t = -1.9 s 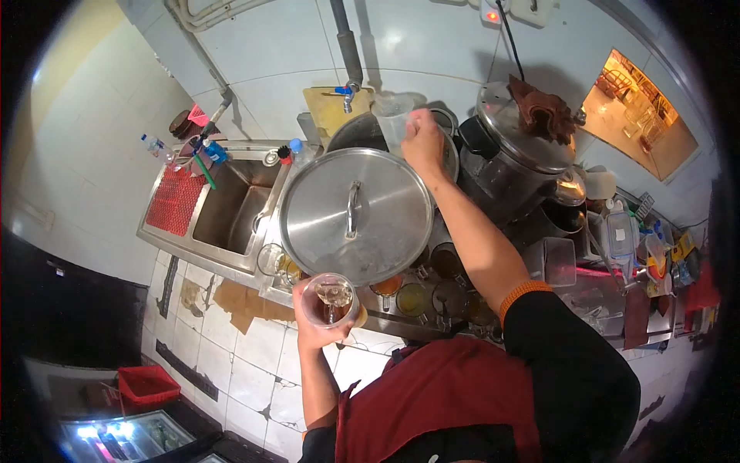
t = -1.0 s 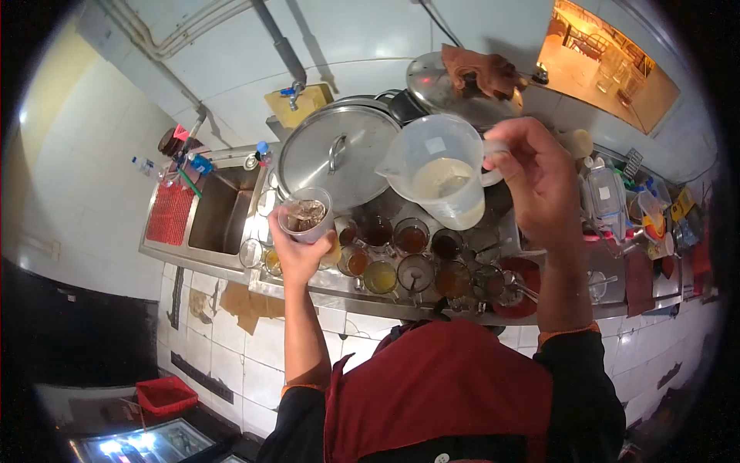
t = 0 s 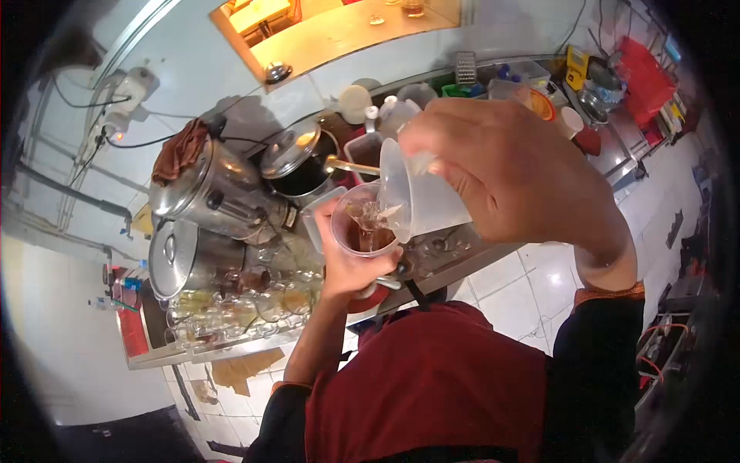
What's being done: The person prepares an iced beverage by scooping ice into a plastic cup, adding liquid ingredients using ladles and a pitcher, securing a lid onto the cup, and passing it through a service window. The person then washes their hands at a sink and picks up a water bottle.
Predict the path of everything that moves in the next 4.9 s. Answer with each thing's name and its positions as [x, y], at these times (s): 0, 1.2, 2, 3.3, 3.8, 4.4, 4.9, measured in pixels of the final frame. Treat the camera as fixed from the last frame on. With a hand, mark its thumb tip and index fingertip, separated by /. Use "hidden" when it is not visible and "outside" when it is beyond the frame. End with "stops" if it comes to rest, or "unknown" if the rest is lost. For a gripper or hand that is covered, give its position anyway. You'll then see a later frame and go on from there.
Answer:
clear plastic cup of iced tea: [365, 223] [424, 165] [421, 176] [376, 196] [366, 188] [366, 205] [355, 216]
translucent plastic measuring pitcher: [419, 193] [479, 130] [449, 136] [501, 185] stops
left hand: [400, 251]/[349, 202] [452, 197]/[428, 136] [433, 206]/[419, 151] [401, 222]/[380, 172] [393, 212]/[360, 165] [392, 228]/[360, 181] [380, 240]/[347, 193]
right hand: [440, 169]/[420, 147] [505, 123]/[495, 95] [483, 131]/[467, 117] [507, 120]/[500, 111] [501, 131]/[505, 129] [503, 129]/[506, 127] [485, 132]/[495, 138]

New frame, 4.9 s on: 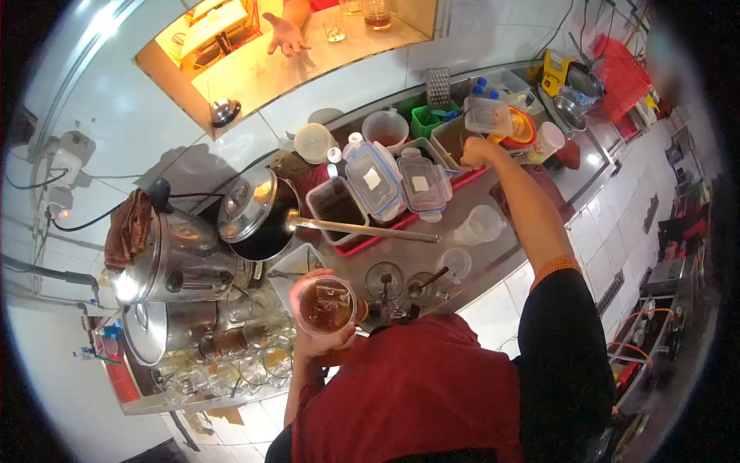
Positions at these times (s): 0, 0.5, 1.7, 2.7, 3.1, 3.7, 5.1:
clear plastic cup of iced tea: [327, 306] [330, 284] [369, 287] [408, 319] [409, 333] [412, 321] [400, 268]
metal spoon: hidden [467, 132] [380, 287] [439, 323] [429, 341] [437, 329] [422, 276]
left hand: [357, 330]/[315, 277] [358, 311]/[320, 254] [391, 317]/[360, 253] [420, 352]/[412, 287] [426, 359]/[411, 298] [426, 357]/[405, 271] [431, 304]/[375, 210]
right hand: [462, 163]/[473, 169] [491, 109]/[488, 112] [394, 307]/[403, 279] [451, 319]/[459, 309] [436, 335]/[442, 320] [456, 325]/[465, 312] [430, 223]/[444, 222]

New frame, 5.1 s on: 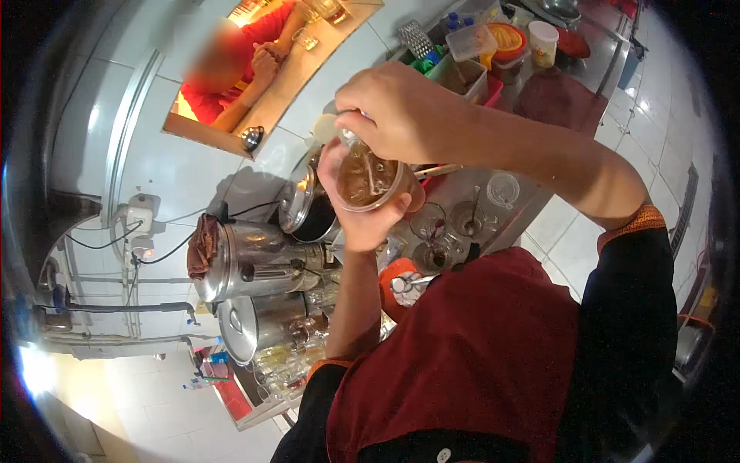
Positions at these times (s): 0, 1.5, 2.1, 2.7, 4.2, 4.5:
clear plastic cup of iced tea: [371, 177] [373, 179] [358, 194] [410, 203] [524, 146] [522, 143]
translucent plastic measuring pitcher: [506, 133] [506, 133] [506, 133] [506, 133] [412, 44] [376, 81]
metal spoon: [369, 169] hidden [458, 28] hidden hidden hidden
left hand: [410, 199]/[338, 143] [417, 185]/[356, 142] [395, 197]/[333, 160] [454, 196]/[380, 146] [543, 147]/[505, 139] [532, 183]/[491, 179]
right hand: [347, 124]/[366, 121] [346, 121]/[354, 108] [487, 5]/[486, 5] [528, 153]/[525, 129] [428, 34]/[432, 36] [389, 81]/[389, 76]

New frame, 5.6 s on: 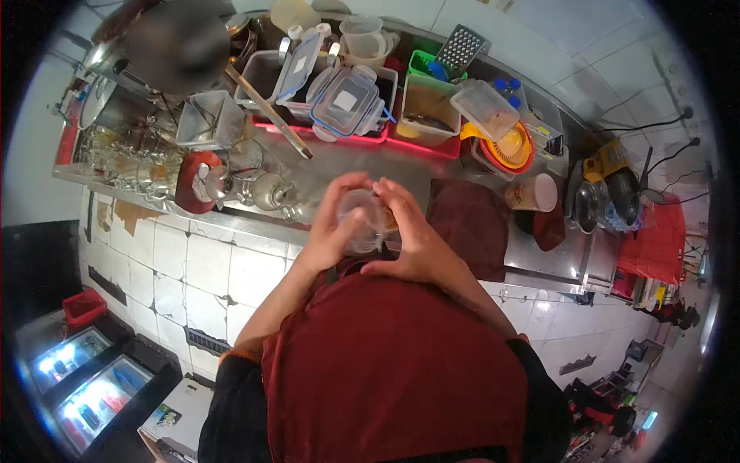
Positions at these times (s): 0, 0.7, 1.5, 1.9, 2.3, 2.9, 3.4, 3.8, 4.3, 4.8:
clear plastic cup of iced tea: [387, 221] [392, 222] [387, 215] [380, 218] [380, 222] [376, 227] [377, 225] [374, 222] [373, 215] [369, 215]
clear plastic cup lid: [361, 220] [377, 208] [399, 208] [396, 205] [398, 200] [396, 207] stops
left hand: [363, 212]/[361, 177] [390, 227]/[382, 184] [386, 197]/[391, 183] [385, 194]/[391, 179] [386, 195]/[390, 179] [385, 196]/[388, 181] [386, 193]/[390, 180] [388, 195]/[393, 179] [389, 194]/[392, 181] [388, 199]/[386, 173]
right hand: [367, 263]/[376, 191] [383, 231]/[390, 190] [404, 202]/[407, 188] [394, 195]/[401, 187] [394, 193]/[397, 188] [402, 188]/[392, 191] [402, 192]/[395, 193] [409, 194]/[406, 195] [411, 211]/[410, 217] [447, 262]/[434, 245]

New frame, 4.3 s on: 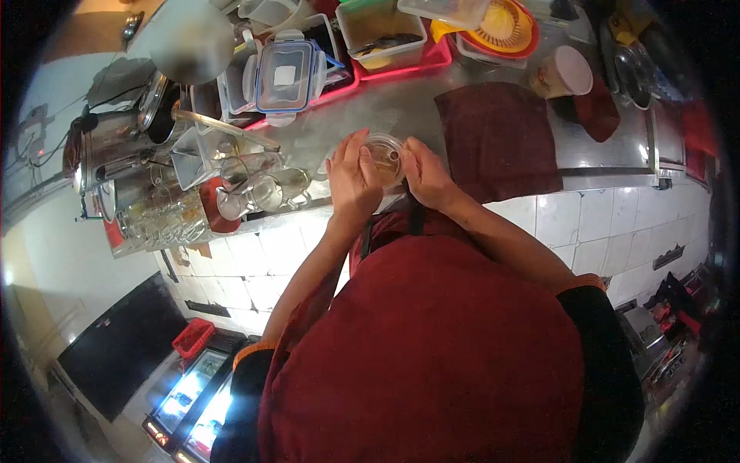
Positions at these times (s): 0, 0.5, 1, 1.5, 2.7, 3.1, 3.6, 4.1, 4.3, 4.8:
clear plastic cup of iced tea: [384, 163] [393, 174] [401, 165] [405, 176] [380, 166] [386, 181] [368, 169] [372, 170] [378, 162] [345, 159]
clear plastic cup lid: [383, 160] [396, 171] [406, 161] [411, 176] [379, 165] [386, 183] [362, 167] [366, 169] [372, 160] [328, 156]
left hand: [365, 150]/[367, 131] [368, 155]/[355, 127] [401, 174]/[379, 134] [400, 176]/[378, 132] [406, 173]/[376, 130] [406, 175]/[376, 128] [406, 173]/[376, 131] [405, 170]/[375, 130] [401, 144]/[367, 106] [397, 146]/[357, 108]
right hand: [403, 154]/[408, 160] [440, 219]/[417, 202] [434, 135]/[436, 135] [400, 155]/[404, 160] [397, 154]/[407, 159] [395, 154]/[403, 164] [393, 152]/[410, 167] [413, 180]/[411, 166] [399, 186]/[399, 141] [368, 174]/[366, 149]

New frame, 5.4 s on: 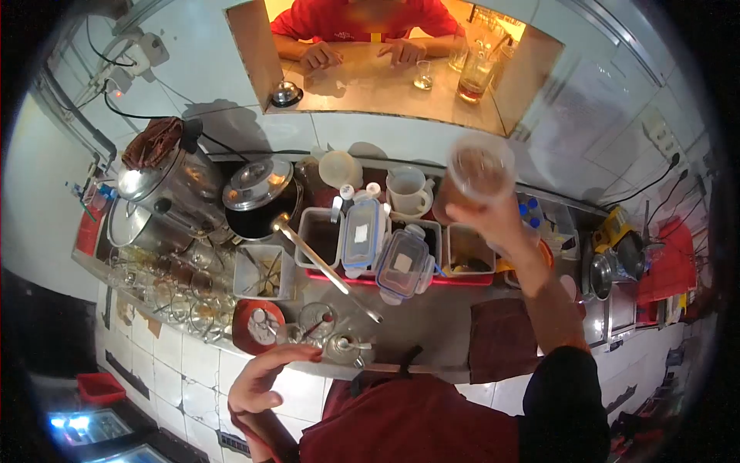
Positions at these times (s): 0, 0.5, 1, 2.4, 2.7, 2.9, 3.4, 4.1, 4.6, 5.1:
clear plastic cup of iced tea: [475, 181] [379, 62] [375, 59] [384, 61] [384, 61] [384, 61] [384, 61] [384, 61] [384, 61] hidden
clear plastic cup lid: [481, 166] [383, 34] [378, 32] [386, 36] [386, 36] [386, 36] [386, 36] [386, 36] hidden hidden
left hand: [286, 404]/[311, 357] [193, 332]/[219, 305] [189, 315]/[215, 292] [381, 444]/[399, 426] [305, 403]/[306, 395] [276, 407]/[281, 401] [271, 408]/[272, 402] [370, 421]/[365, 414] [461, 394]/[453, 390] [510, 341]/[500, 342]
right hand: [452, 208]/[464, 164] [369, 70]/[387, 56] [369, 82]/[389, 63] [447, 453]/[463, 441] outside outside outside unknown

